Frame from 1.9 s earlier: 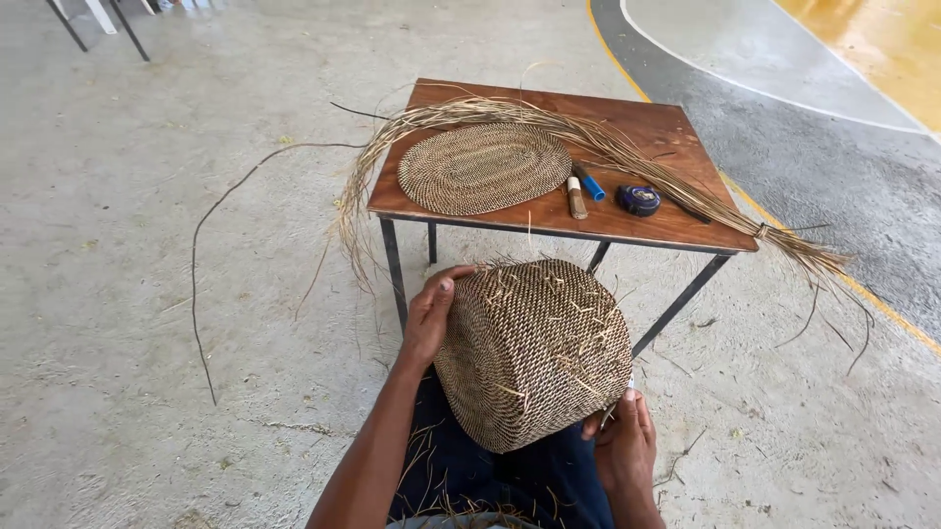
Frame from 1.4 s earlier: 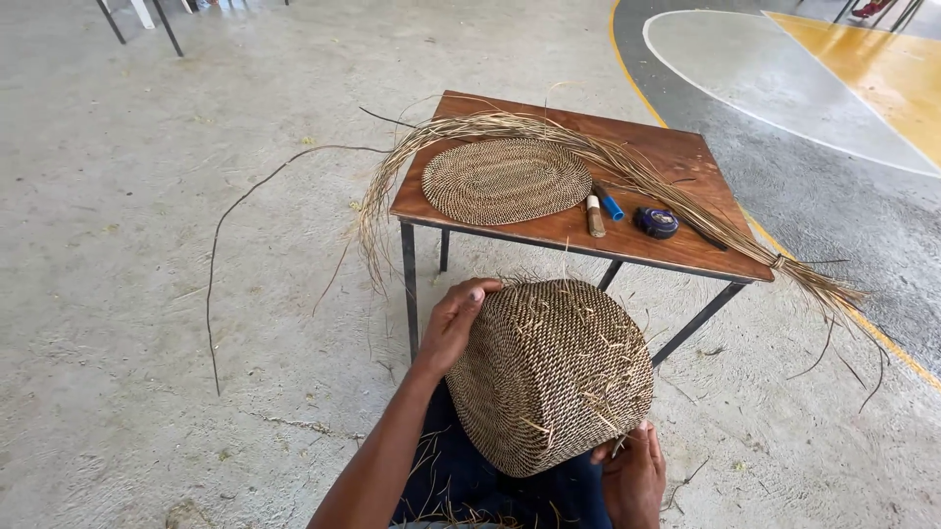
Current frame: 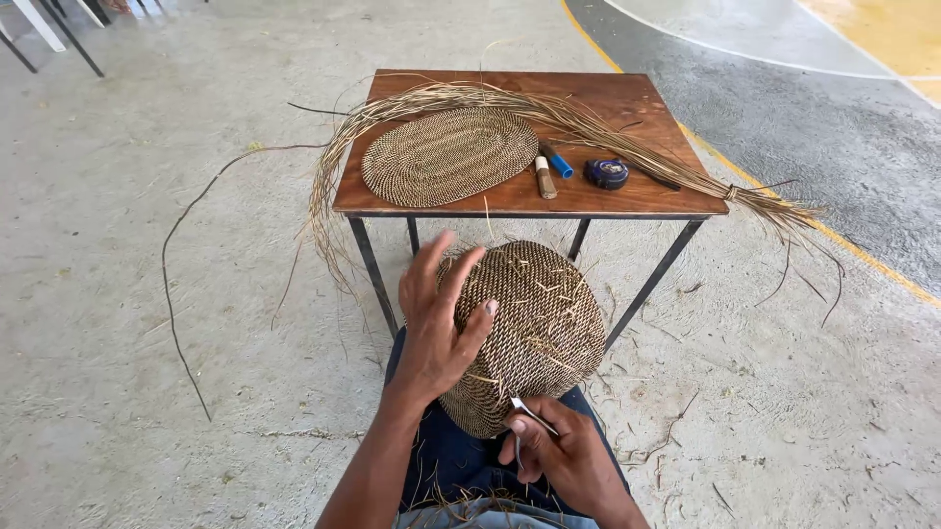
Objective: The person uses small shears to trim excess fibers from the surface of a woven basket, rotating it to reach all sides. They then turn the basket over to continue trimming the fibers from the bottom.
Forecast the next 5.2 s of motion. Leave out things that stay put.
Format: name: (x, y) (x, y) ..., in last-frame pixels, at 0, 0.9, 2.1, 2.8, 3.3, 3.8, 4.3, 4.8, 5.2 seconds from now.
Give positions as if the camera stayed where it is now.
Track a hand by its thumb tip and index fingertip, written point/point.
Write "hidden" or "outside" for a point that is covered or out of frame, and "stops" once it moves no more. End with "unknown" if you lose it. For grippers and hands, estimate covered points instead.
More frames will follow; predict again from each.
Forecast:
left hand: (493, 303)/(477, 251) (522, 352)/(516, 313) (521, 369)/(520, 322) (523, 368)/(524, 327) (528, 384)/(522, 329) (521, 354)/(518, 309) (520, 351)/(517, 307) (520, 352)/(517, 310) (521, 368)/(518, 322)
right hand: (518, 416)/(510, 426) (536, 410)/(521, 437) (519, 415)/(504, 436) (534, 409)/(520, 440) (530, 408)/(512, 440) (513, 431)/(506, 447) (531, 413)/(514, 442) (523, 414)/(506, 440) (537, 427)/(523, 443)

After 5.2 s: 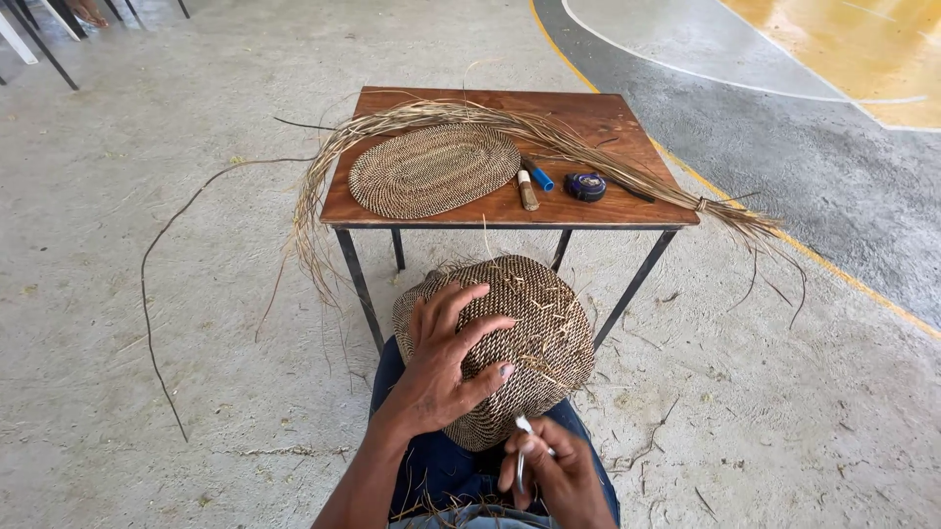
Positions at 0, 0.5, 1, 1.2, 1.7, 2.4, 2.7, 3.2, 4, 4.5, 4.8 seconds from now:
left hand: (511, 374)/(507, 330) (511, 403)/(513, 356) (508, 387)/(510, 347) (509, 391)/(509, 354) (508, 385)/(508, 353) (511, 383)/(510, 354) (528, 401)/(512, 359) (504, 377)/(510, 362) (508, 385)/(514, 370) stops
right hand: (527, 433)/(514, 450) (537, 414)/(519, 442) (531, 422)/(513, 438) (528, 419)/(511, 439) (537, 420)/(520, 448) (534, 415)/(516, 437) (531, 410)/(513, 441) (528, 420)/(509, 440) (536, 421)/(516, 449) (539, 415)/(519, 445) (543, 416)/(525, 449)

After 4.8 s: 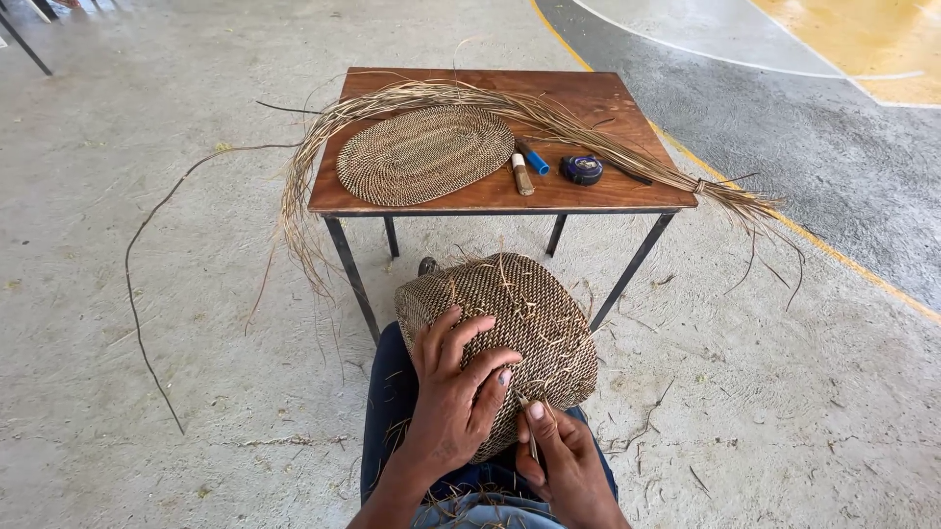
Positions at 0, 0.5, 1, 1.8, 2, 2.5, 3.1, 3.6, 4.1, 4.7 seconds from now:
right hand: (539, 404)/(521, 436) (529, 419)/(512, 442) (541, 413)/(526, 443) (527, 420)/(509, 439) (525, 422)/(509, 445) (540, 414)/(521, 444) (536, 410)/(519, 443) (528, 423)/(512, 439) (533, 413)/(514, 432) (549, 407)/(527, 433)

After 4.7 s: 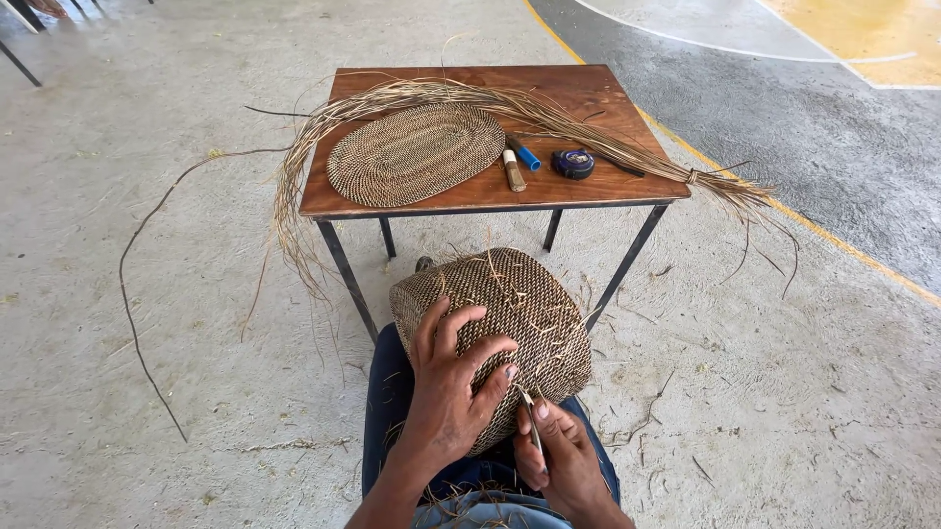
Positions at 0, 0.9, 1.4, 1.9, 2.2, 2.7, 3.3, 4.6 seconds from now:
right hand: (546, 402)/(524, 429) (533, 412)/(512, 430) (533, 401)/(514, 431) (530, 400)/(513, 429) (538, 397)/(520, 431) (534, 406)/(520, 422) stops

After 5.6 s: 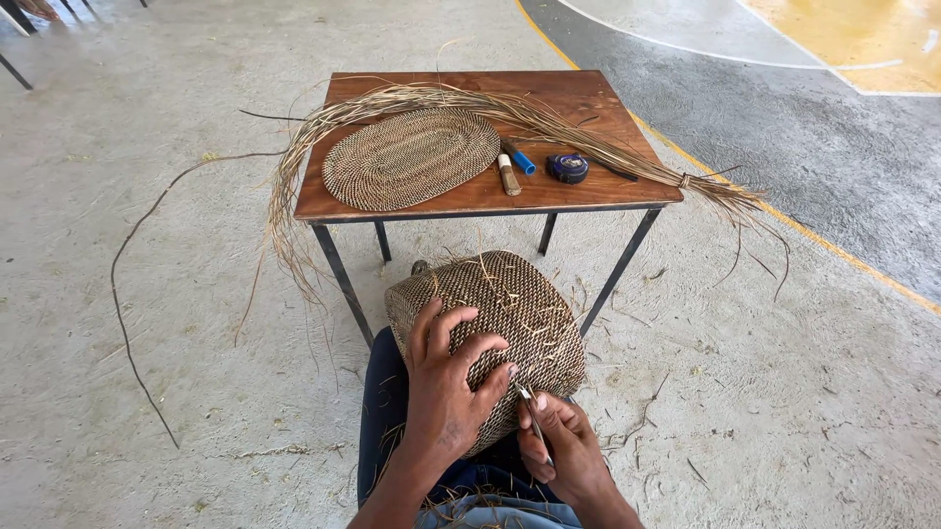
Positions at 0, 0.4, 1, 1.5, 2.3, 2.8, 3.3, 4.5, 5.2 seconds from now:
left hand: (511, 370)/(500, 352) (508, 366)/(498, 346) (505, 351)/(493, 333) (504, 339)/(492, 322) (500, 334)/(488, 318) (503, 336)/(488, 319) (498, 330)/(486, 313) (499, 334)/(487, 316) (499, 339)/(485, 324)
right hand: (544, 397)/(527, 424) (527, 399)/(511, 422) (540, 420)/(524, 439) (523, 400)/(506, 418) (522, 399)/(506, 415) (522, 390)/(505, 418) (518, 400)/(503, 411) (527, 388)/(510, 418) (521, 395)/(508, 414)

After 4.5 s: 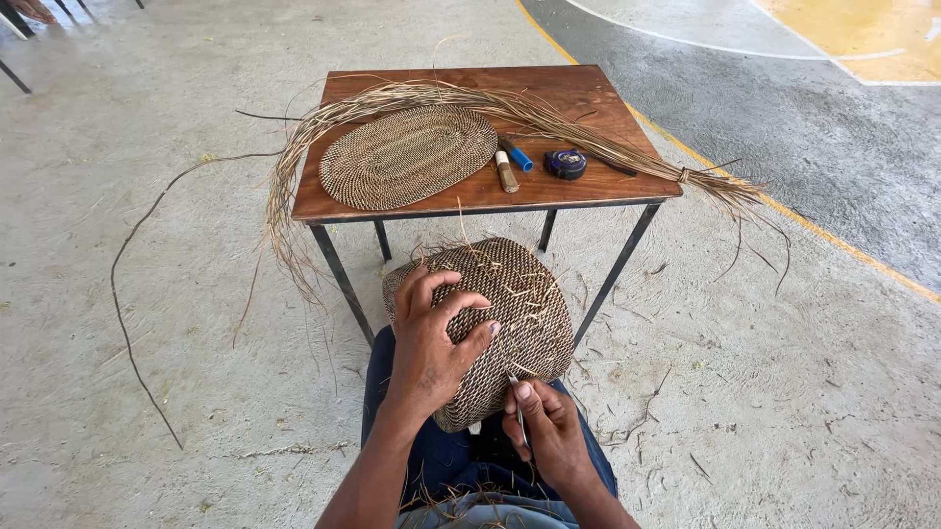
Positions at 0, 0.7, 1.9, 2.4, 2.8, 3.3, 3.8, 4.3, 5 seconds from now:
small metal shears: (518, 401) (518, 400) (522, 393) (519, 399) (520, 397) (519, 397) (538, 395) (550, 390) (553, 387)
right hand: (525, 383)/(509, 413) (519, 391)/(506, 409) (525, 386)/(510, 407) (520, 389)/(507, 409) (526, 382)/(511, 410) (527, 382)/(509, 411) (539, 390)/(527, 406) (550, 382)/(535, 395) (552, 380)/(537, 395)

